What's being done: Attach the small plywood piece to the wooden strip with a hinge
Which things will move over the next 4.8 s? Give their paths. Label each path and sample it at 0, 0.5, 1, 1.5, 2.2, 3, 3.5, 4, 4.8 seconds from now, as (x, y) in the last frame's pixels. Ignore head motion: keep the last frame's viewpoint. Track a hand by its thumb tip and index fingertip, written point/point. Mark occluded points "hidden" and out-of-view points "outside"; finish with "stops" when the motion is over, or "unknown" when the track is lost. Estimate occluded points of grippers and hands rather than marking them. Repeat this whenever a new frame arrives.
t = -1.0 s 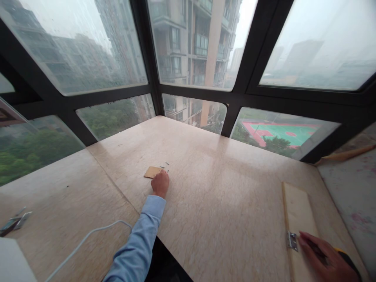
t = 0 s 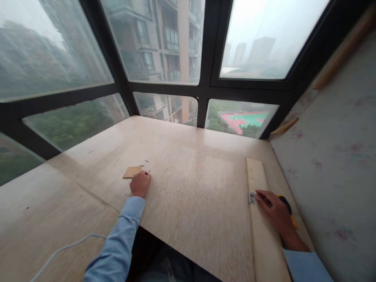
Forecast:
black and yellow screwdriver: (289, 211) (289, 211) (289, 211) (289, 211) (290, 209) (299, 200) (295, 195) (290, 183) (285, 183)
small metal screw: (145, 173) (207, 194) (253, 218) (256, 197) (257, 194) (257, 196) (255, 197) (255, 193) (255, 193)
left hand: (148, 174)/(148, 176) (208, 194)/(206, 189) (252, 224)/(247, 208) (257, 195)/(251, 192) (259, 198)/(257, 195) (259, 201)/(256, 198) (259, 200)/(253, 195) (259, 200)/(253, 195) (258, 201)/(256, 197)
right hand: (257, 196)/(256, 193) (263, 194)/(260, 188) (249, 205)/(266, 187) (254, 202)/(275, 186) (280, 199)/(287, 187) (306, 195)/(300, 190) (303, 193)/(304, 182) (293, 182)/(296, 174) (286, 183)/(291, 176)

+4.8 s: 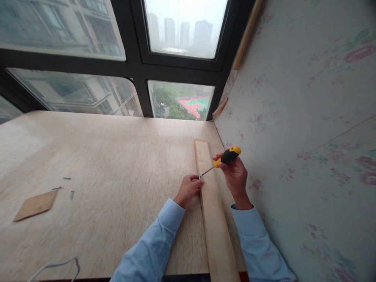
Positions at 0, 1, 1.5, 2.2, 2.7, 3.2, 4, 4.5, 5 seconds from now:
right hand: (220, 162)/(224, 154) (210, 161)/(219, 154) (210, 162)/(219, 152) (215, 165)/(216, 154) (212, 166)/(216, 152) (212, 165)/(215, 153) (209, 165)/(214, 160) (209, 166)/(213, 159) (211, 167)/(212, 155)

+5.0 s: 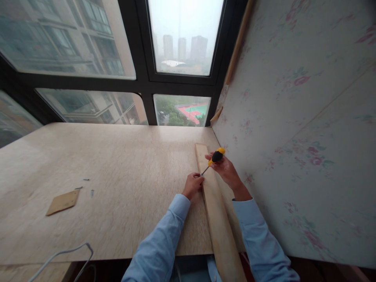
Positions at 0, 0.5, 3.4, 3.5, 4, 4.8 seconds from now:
black and yellow screwdriver: (212, 161) (225, 159) (222, 174) stops
small metal screw: (92, 193) (92, 193) (186, 169) (198, 170) (206, 176) (204, 180)
right hand: (210, 163)/(211, 155) (218, 154)/(225, 156) (186, 168)/(186, 168) (197, 168)/(198, 169) (207, 175)/(207, 177) (205, 180)/(204, 181)

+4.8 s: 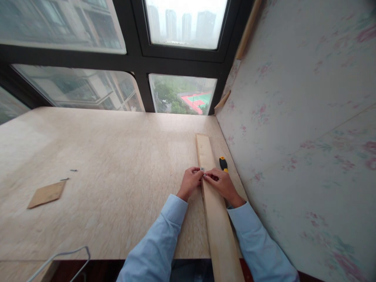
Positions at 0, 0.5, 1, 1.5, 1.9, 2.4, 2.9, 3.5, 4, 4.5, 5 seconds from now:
black and yellow screwdriver: (226, 170) (226, 174) (226, 167) (231, 165) (231, 165) (231, 165) (228, 166) (224, 163) stops
right hand: (205, 176)/(204, 177) (222, 166)/(219, 165) (224, 168)/(223, 165) (234, 164)/(230, 158) (238, 165)/(236, 157) (234, 168)/(234, 160) (230, 168)/(232, 163) (220, 165)/(227, 156) (222, 163)/(224, 152) (214, 165)/(224, 152) (215, 165)/(228, 150)

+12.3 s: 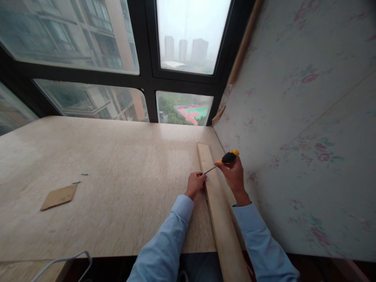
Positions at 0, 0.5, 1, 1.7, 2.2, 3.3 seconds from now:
black and yellow screwdriver: (221, 163) (218, 161) (218, 160) (218, 163) (228, 166) (228, 180)
right hand: (216, 162)/(224, 158) (214, 162)/(219, 156) (214, 162)/(217, 155) (212, 159)/(220, 161) (224, 156)/(229, 164) (222, 179)/(224, 180)

